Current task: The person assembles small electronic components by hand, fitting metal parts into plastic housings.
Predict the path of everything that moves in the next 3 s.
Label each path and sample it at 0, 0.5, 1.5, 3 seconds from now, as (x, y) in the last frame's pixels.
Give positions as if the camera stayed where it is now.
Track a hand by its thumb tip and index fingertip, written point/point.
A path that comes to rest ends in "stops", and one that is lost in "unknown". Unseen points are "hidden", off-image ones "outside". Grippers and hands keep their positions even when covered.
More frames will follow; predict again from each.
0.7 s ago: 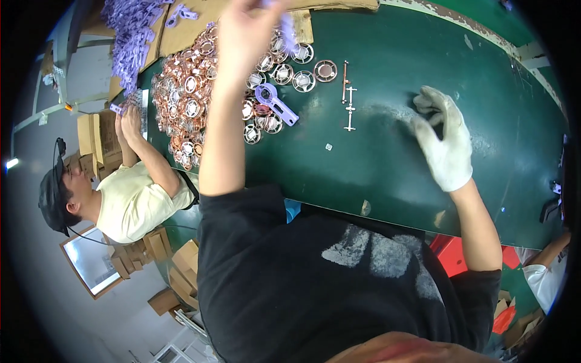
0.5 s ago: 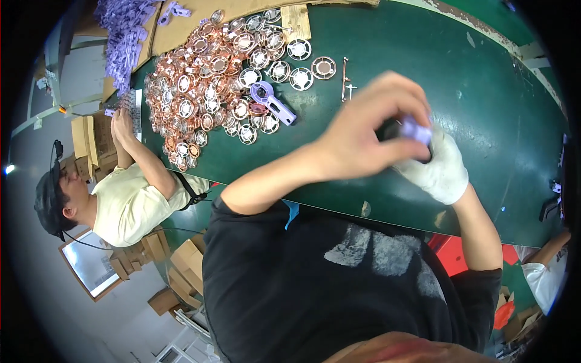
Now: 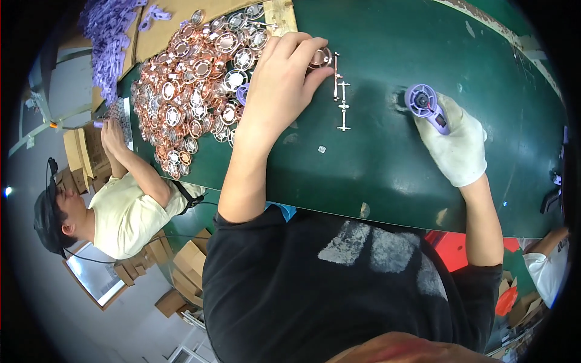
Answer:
purple plastic fan housing: (428, 108) (415, 131) (416, 63) hidden
round rose-gold fan grille: (320, 59) (405, 121) (398, 42) hidden
left hand: (326, 73)/(327, 44) (399, 141)/(411, 107) (386, 27)/(382, 32) (339, 59)/(320, 38)
right hand: (417, 114)/(423, 96) (412, 134)/(411, 115) (413, 110)/(428, 79) (404, 116)/(411, 90)

